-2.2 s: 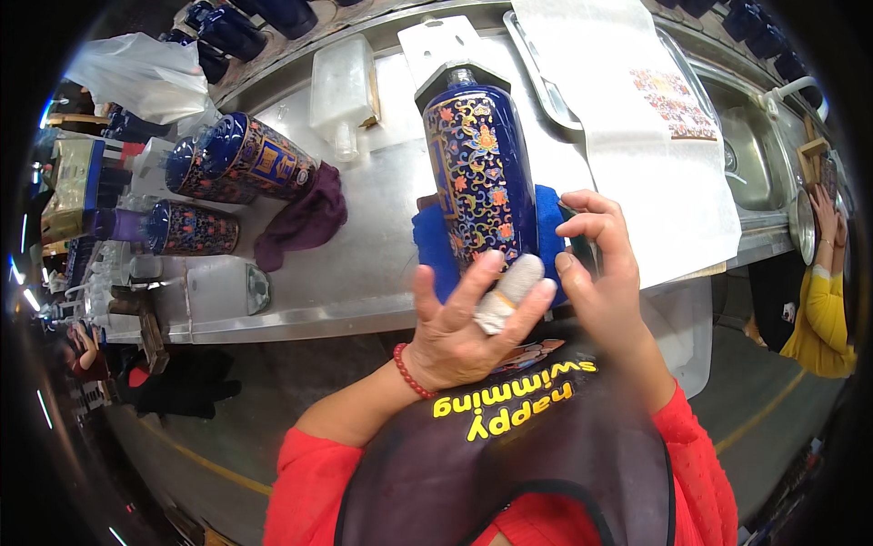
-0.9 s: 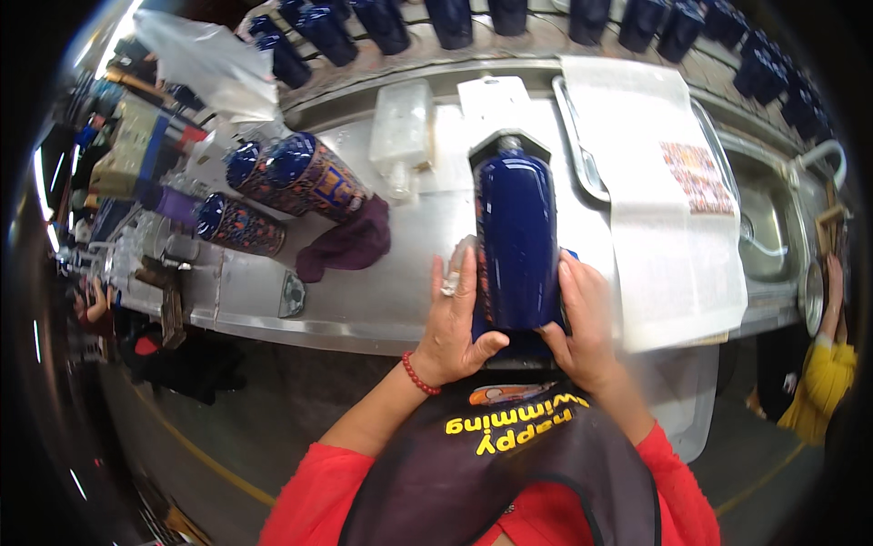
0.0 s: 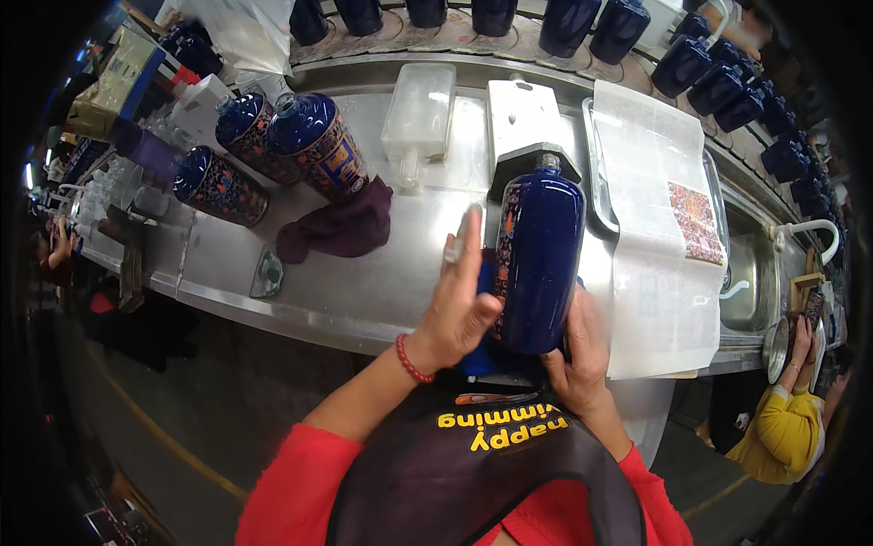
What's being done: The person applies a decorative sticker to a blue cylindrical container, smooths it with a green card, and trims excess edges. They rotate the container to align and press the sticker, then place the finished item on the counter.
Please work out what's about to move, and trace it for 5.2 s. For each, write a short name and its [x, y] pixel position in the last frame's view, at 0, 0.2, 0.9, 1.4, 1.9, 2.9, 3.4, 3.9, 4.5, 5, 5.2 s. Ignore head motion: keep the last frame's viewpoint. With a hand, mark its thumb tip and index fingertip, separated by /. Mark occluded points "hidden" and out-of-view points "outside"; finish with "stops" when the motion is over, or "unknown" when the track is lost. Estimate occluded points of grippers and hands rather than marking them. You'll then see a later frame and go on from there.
green squeegee card: hidden hidden hidden hidden [549, 258] [570, 253] [602, 238] [585, 289] [568, 282] [537, 365] [536, 398]
left hand: [505, 315]/[472, 202] [539, 361]/[488, 237] [547, 377]/[510, 257] [518, 336]/[486, 246] [520, 342]/[519, 288] [521, 342]/[489, 251] stops
right hand: [542, 342]/[572, 291] [540, 341]/[570, 290] [542, 340]/[572, 289] [545, 341]/[572, 288] [558, 257]/[560, 229] [575, 232]/[582, 210] [609, 214]/[604, 208] [588, 274]/[591, 264] [574, 272]/[577, 255] [558, 374]/[557, 363] [556, 372]/[549, 362]

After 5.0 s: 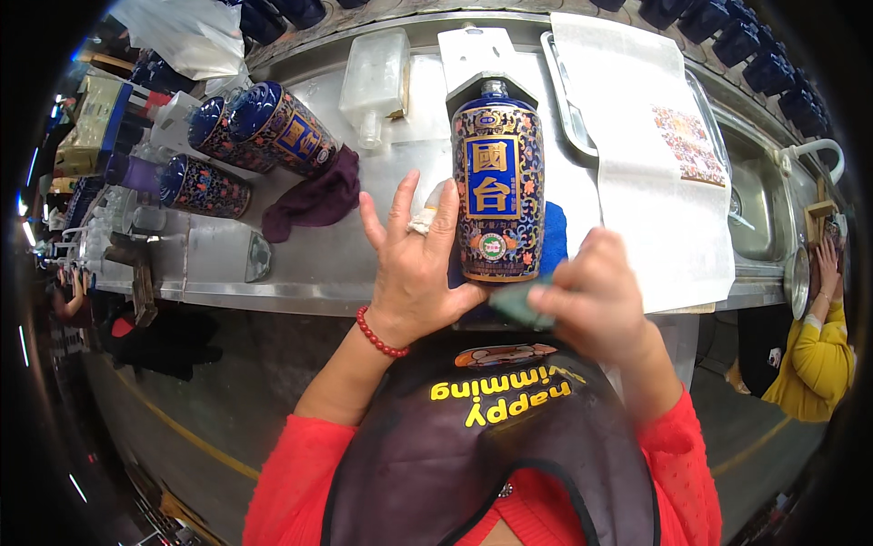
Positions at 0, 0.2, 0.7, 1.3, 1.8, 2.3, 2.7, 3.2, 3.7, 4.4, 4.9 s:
green squeegee card: [522, 304] [521, 340] [561, 126] [549, 260] [509, 316] [518, 260] [543, 96] [577, 91] [553, 163] [567, 185] [525, 192]
left hand: [496, 281]/[448, 183] [499, 283]/[450, 187] [499, 290]/[447, 190] [505, 284]/[448, 181] [504, 287]/[456, 189] [506, 289]/[435, 188] [507, 289]/[438, 189] [503, 299]/[439, 197] [506, 287]/[450, 189] [510, 283]/[452, 188] [517, 279]/[455, 183]
right hand: [549, 314]/[541, 299] [542, 310]/[528, 297] [553, 135]/[551, 109] [562, 274]/[557, 248] [531, 321]/[521, 305] [535, 279]/[526, 271] [542, 115]/[545, 105] [554, 109]/[562, 93] [562, 139]/[559, 114] [569, 159]/[564, 121] [537, 174]/[533, 134]

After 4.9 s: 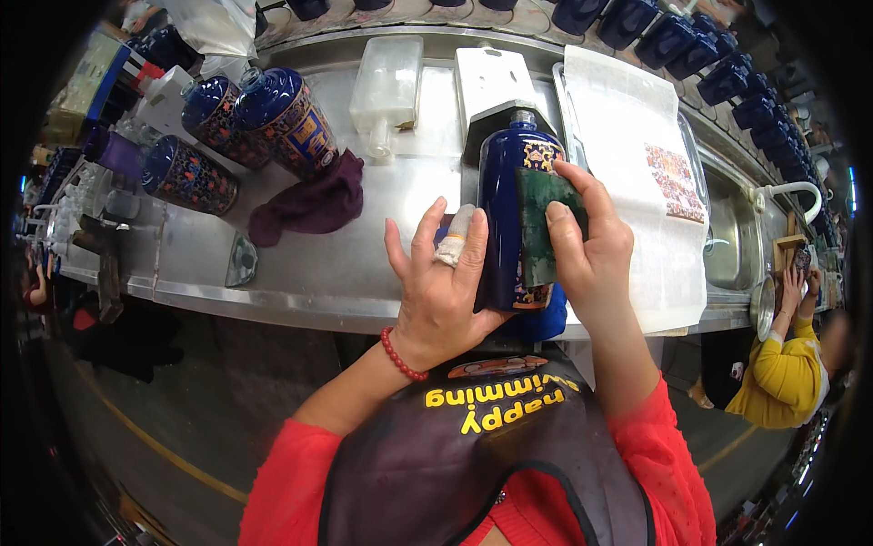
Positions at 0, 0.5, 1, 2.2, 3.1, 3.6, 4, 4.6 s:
dark blue bottle with floral decoration: [518, 216] [522, 216] [512, 211] [482, 226] [484, 228] [478, 231] [479, 230] [485, 229]
green squeegee card: [546, 225] [553, 255] [522, 238] hidden hidden hidden hidden hidden
ornate floral decal sticker: [674, 182] [674, 182] [674, 182] [674, 182] [674, 182] [674, 182] [679, 171] [713, 179]
left hand: [520, 303]/[477, 208] [517, 300]/[481, 207] [502, 298]/[476, 208] [482, 309]/[440, 224] [481, 309]/[443, 224] [479, 312]/[435, 226] [479, 311]/[437, 225] [491, 310]/[445, 223]
right hand: [559, 210]/[559, 172] [564, 241]/[568, 202] [529, 238]/[534, 194] [716, 216]/[711, 203] [692, 173]/[685, 159] [710, 171]/[701, 171] [680, 159]/[691, 163] [735, 174]/[733, 181]

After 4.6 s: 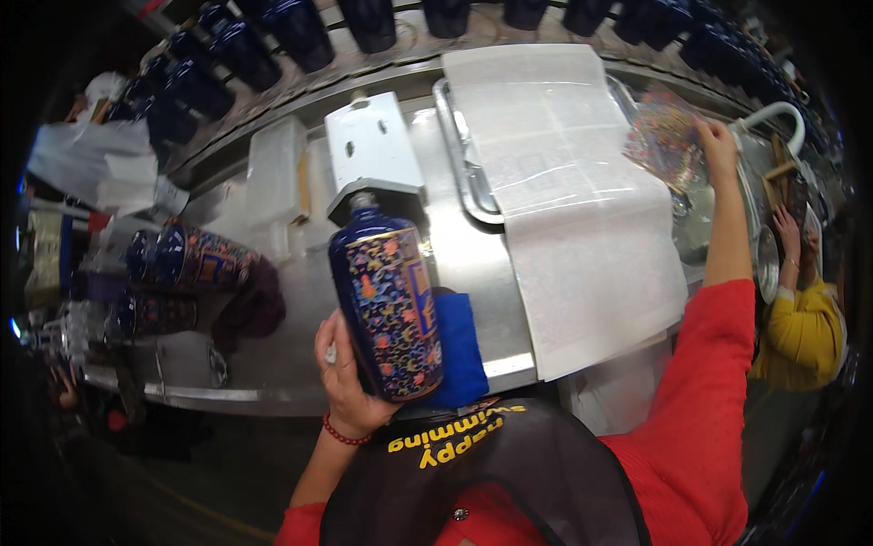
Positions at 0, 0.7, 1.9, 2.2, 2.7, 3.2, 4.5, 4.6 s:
dark blue bottle with floral decoration: [386, 306] [396, 297] [372, 318] stops
green squeegee card: hidden hidden [453, 299] [462, 274] [471, 250] hidden hidden hidden
ornate floral decal sticker: [666, 139] [702, 166] [346, 461] [370, 450] [368, 349] [373, 325] [384, 328] [375, 335]
left hand: [420, 376]/[339, 316] [424, 379]/[349, 313] [357, 407]/[365, 331] [375, 424]/[361, 404] [345, 274]/[337, 274] [337, 242]/[343, 249] [417, 381]/[350, 339] [424, 385]/[360, 339]
right hand: [695, 120]/[696, 128] [716, 138]/[719, 135] [437, 356]/[421, 359] [454, 404]/[452, 407] [427, 255]/[445, 254] [432, 225]/[441, 228] [439, 321]/[444, 235] [439, 323]/[439, 239]

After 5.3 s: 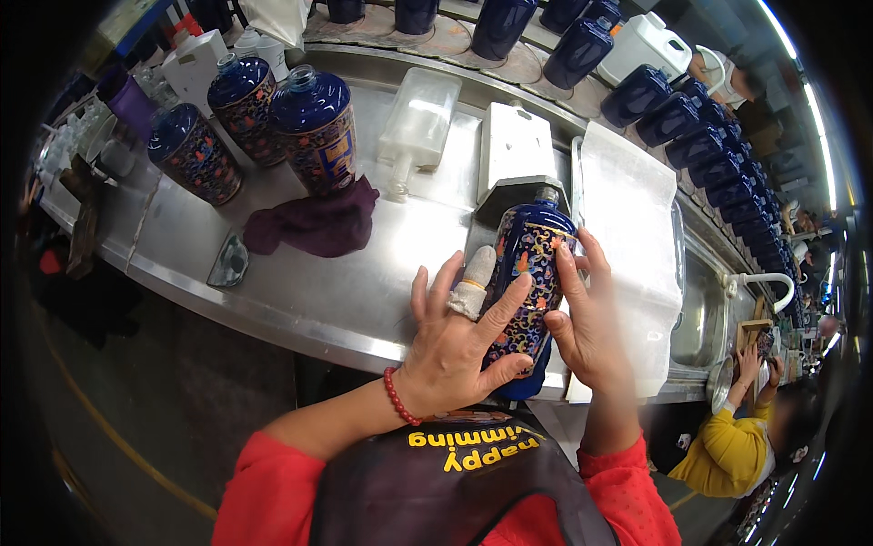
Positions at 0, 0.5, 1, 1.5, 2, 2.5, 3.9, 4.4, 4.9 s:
left hand: [531, 360]/[525, 277] [525, 357]/[507, 262] [509, 386]/[477, 273] [519, 371]/[478, 264] [518, 365]/[481, 269] [517, 368]/[481, 271] [527, 371]/[481, 265] [523, 371]/[484, 270] [502, 402]/[495, 320]
right hand: [538, 311]/[555, 243] [540, 300]/[554, 236] [552, 299]/[579, 228] [557, 297]/[572, 236] [549, 295]/[563, 234] [548, 296]/[558, 235] [539, 308]/[562, 228] stops

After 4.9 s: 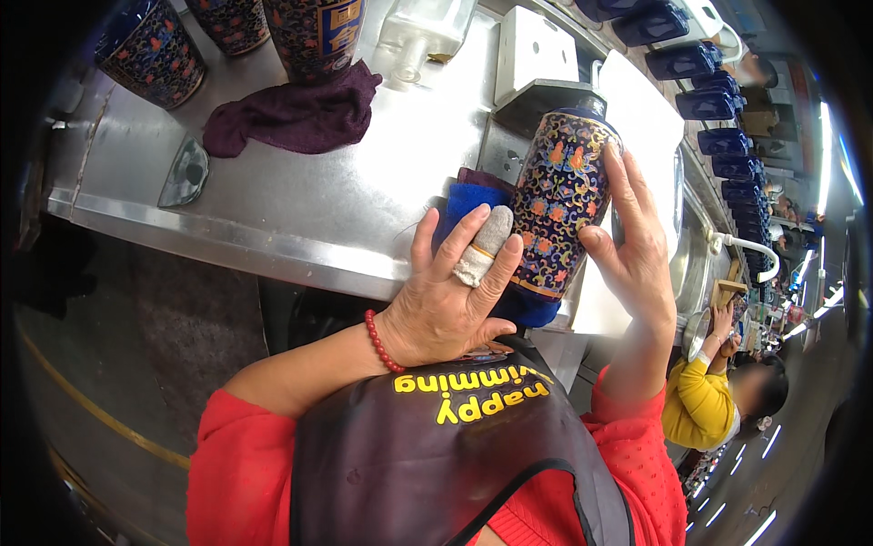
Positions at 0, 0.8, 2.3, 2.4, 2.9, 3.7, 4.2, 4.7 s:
green squeegee card: hidden hidden hidden hidden hidden [591, 119] [642, 219] hidden
left hand: [517, 331]/[522, 238] [512, 340]/[519, 250] [494, 323]/[511, 266] [497, 324]/[509, 266] [490, 321]/[512, 268] [490, 308]/[524, 283] [494, 287]/[501, 216] [514, 276]/[511, 188]
right hand: [571, 230]/[604, 149] [537, 320]/[537, 271] [537, 321]/[545, 271] [537, 320]/[544, 270] [538, 322]/[545, 274] [578, 139]/[575, 111] [642, 214]/[639, 180] [534, 308]/[541, 272]

